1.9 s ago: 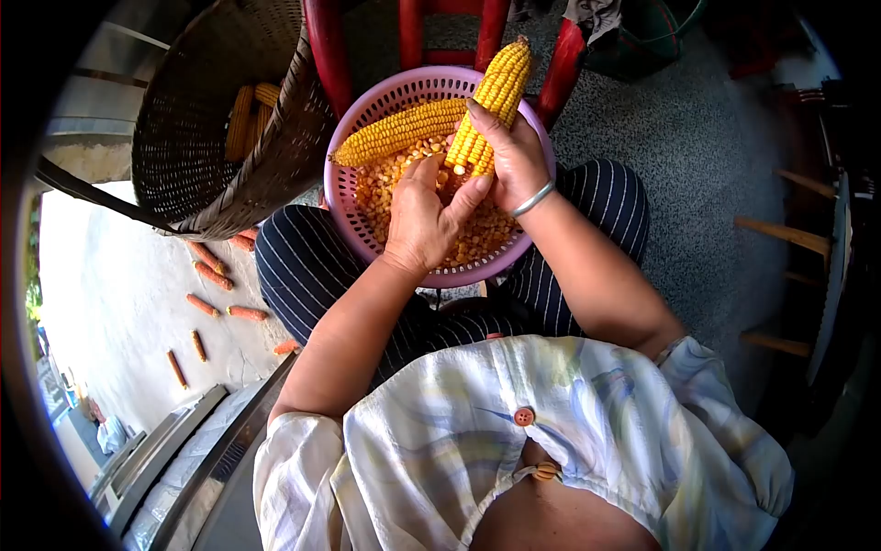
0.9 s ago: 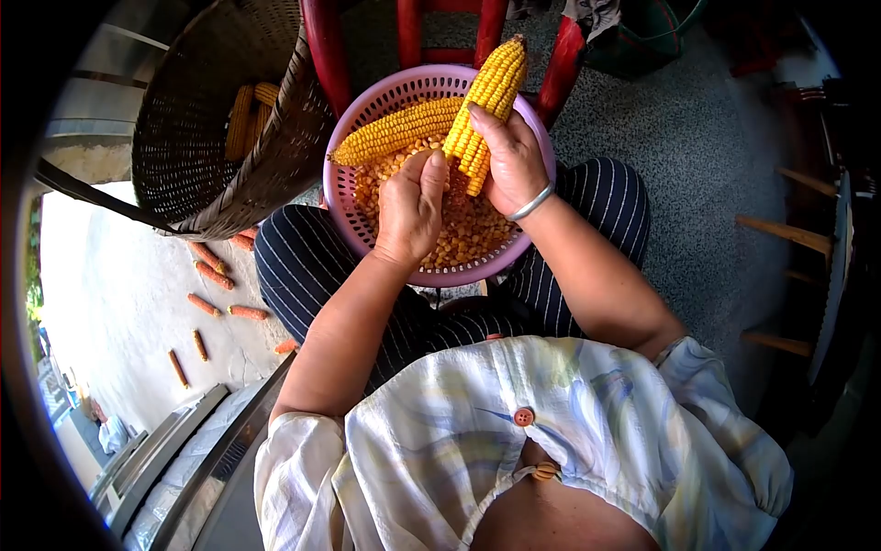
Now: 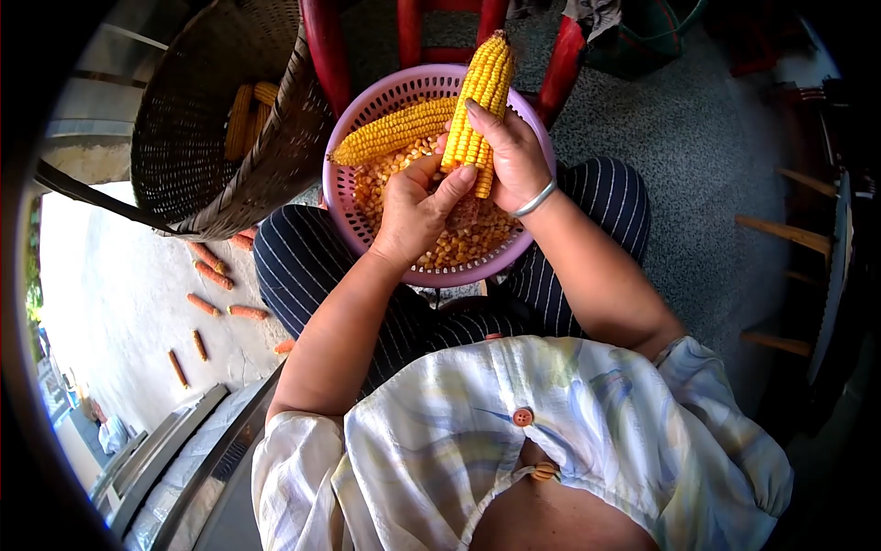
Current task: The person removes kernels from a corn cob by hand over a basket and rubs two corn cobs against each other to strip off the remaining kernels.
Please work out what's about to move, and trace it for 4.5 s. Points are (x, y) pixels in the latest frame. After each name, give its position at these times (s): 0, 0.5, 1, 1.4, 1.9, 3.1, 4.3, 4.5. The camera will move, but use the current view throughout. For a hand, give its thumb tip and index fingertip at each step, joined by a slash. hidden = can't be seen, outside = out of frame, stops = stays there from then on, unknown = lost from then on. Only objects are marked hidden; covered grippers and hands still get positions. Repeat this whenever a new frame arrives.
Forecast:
left hand: (471, 169)/(469, 163) (470, 173)/(472, 175) (470, 168)/(473, 173) (470, 175)/(469, 170) (484, 182)/(454, 163) (468, 172)/(448, 173) (475, 174)/(463, 182) (469, 171)/(461, 178)
right hand: (476, 105)/(465, 100) (468, 114)/(455, 105) (464, 113)/(460, 103) (476, 106)/(460, 103) (455, 117)/(464, 104) (456, 116)/(467, 102) (478, 103)/(474, 101) (473, 106)/(474, 101)

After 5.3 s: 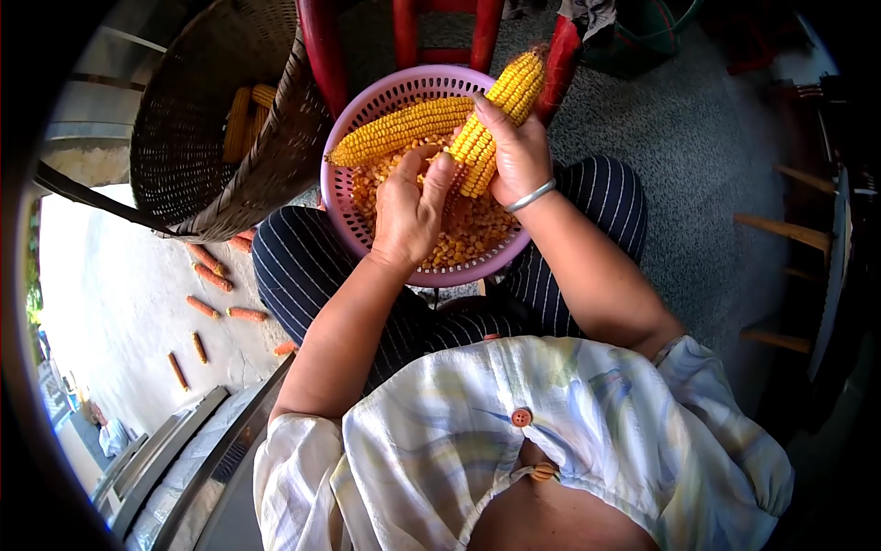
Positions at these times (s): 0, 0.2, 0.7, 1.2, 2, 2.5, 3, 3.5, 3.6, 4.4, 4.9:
left hand: (448, 159)/(435, 160) (483, 182)/(440, 181) (445, 158)/(437, 164) (462, 172)/(446, 192) (467, 169)/(450, 187) (482, 189)/(445, 185) (462, 157)/(445, 174) (483, 187)/(469, 202) (481, 188)/(467, 202) (479, 185)/(470, 197) (484, 188)/(467, 190)
right hand: (481, 101)/(482, 98) (462, 110)/(477, 101) (481, 102)/(487, 95) (469, 110)/(480, 98) (471, 107)/(473, 101) (468, 105)/(476, 95) (472, 101)/(486, 90) (470, 109)/(471, 100) (473, 105)/(473, 102) stops

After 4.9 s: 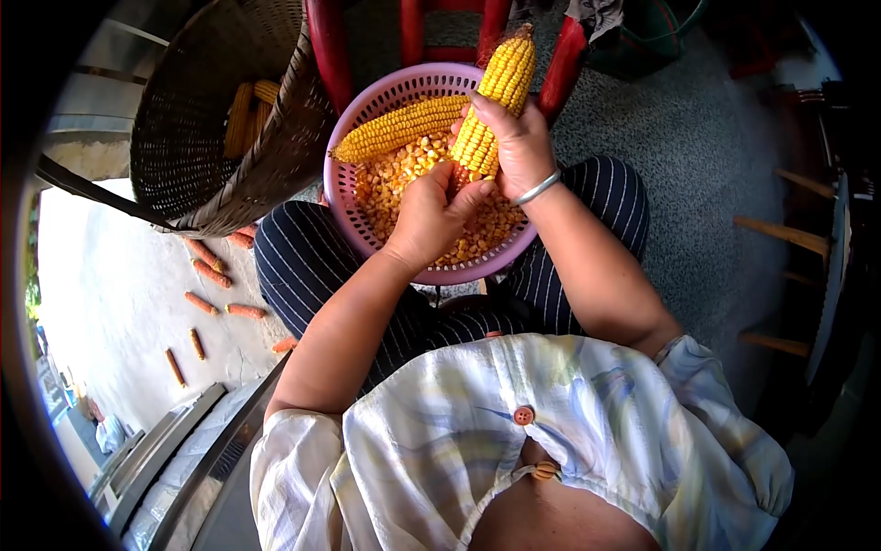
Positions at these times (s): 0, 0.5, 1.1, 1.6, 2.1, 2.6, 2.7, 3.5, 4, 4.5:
partly shelled yellow corn cob: (490, 118) (491, 120) (489, 120) (487, 150) (426, 147) (405, 134) (393, 132) (394, 141) (381, 124) (390, 125)
left hand: (490, 187)/(473, 188) (481, 175)/(479, 196) (491, 186)/(471, 197) (438, 163)/(452, 137) (391, 100)/(416, 98) (374, 86)/(391, 83) (362, 83)/(376, 82) (374, 94)/(388, 87) (366, 72)/(382, 70) (374, 79)/(394, 76)
right hand: (478, 98)/(477, 97) (491, 104)/(476, 99) (492, 94)/(476, 101) (503, 80)/(445, 123) (457, 128)/(429, 164) (423, 172)/(406, 161) (407, 163)/(405, 142) (414, 178)/(403, 170) (408, 145)/(394, 152) (428, 136)/(406, 153)

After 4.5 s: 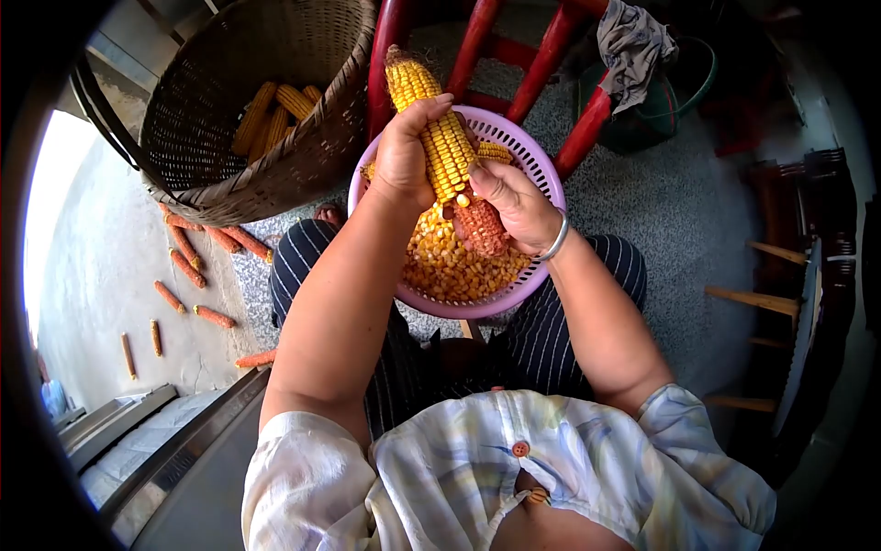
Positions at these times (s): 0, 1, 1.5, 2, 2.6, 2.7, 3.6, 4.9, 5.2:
left hand: (441, 102)/(456, 105) (450, 104)/(453, 101) (446, 96)/(459, 102) (444, 86)/(455, 101) (429, 77)/(454, 91) (435, 81)/(454, 93) (449, 84)/(441, 93) (437, 84)/(439, 99) (444, 85)/(442, 97)
right hand: (480, 165)/(447, 180) (483, 161)/(463, 181) (467, 176)/(455, 183) (477, 159)/(466, 178) (479, 153)/(464, 170) (472, 157)/(462, 169) (456, 170)/(442, 169) (455, 172)/(465, 134) (463, 169)/(460, 148)

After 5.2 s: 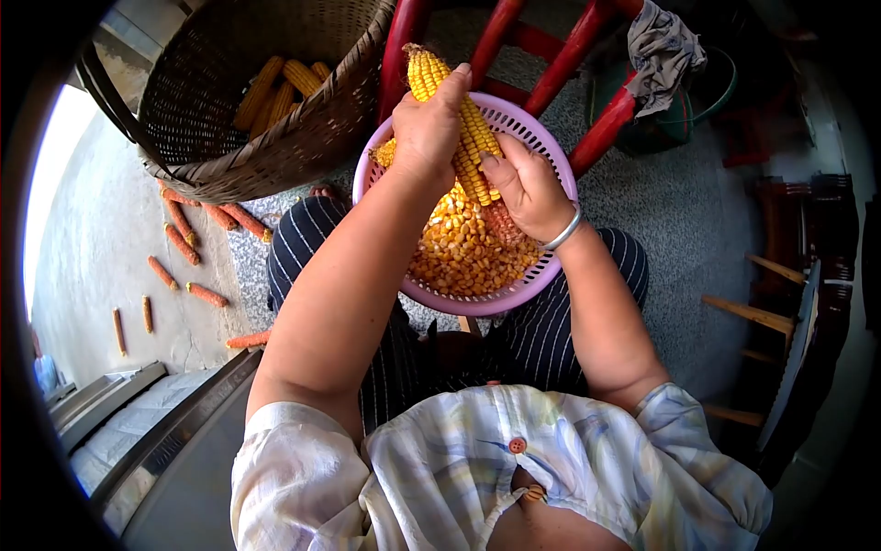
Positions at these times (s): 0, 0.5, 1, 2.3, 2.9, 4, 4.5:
left hand: (467, 70)/(464, 83) (455, 70)/(454, 86) (449, 67)/(444, 81) (448, 61)/(458, 78) (456, 66)/(454, 81) stops
right hand: (482, 160)/(478, 137) (474, 156)/(480, 126) (500, 146)/(493, 128) (506, 144)/(488, 143) (495, 149)/(487, 129) (485, 155)/(480, 138) (483, 166)/(482, 127)

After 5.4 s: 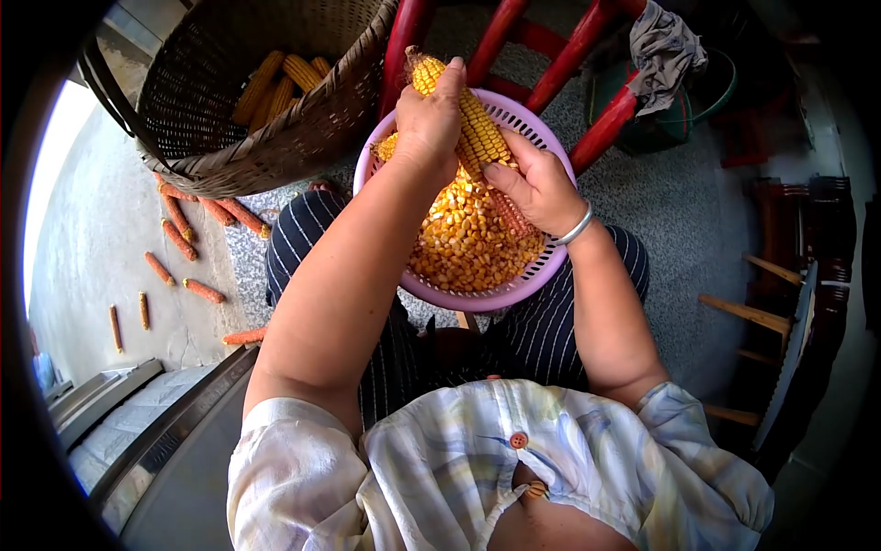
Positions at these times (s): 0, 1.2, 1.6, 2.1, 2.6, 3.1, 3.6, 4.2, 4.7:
partly shelled yellow corn cob: (474, 138) (477, 136) (473, 136) (472, 135) (494, 112) (519, 119) (506, 110) (531, 126) (501, 124)
left hand: (461, 63)/(450, 80) (447, 54)/(448, 70) (446, 55)/(444, 71) (441, 50)/(460, 75) (542, 120)/(516, 110) (552, 175)/(554, 153) (562, 147)/(547, 143) (570, 189)/(571, 169) (549, 141)/(537, 141)
right hand: (484, 169)/(483, 134) (488, 165)/(482, 146) (485, 173)/(484, 137) (475, 165)/(464, 159) (480, 187)/(477, 164) (501, 199)/(495, 183) (496, 175)/(501, 151) (518, 217)/(503, 193) (505, 192)/(514, 171)

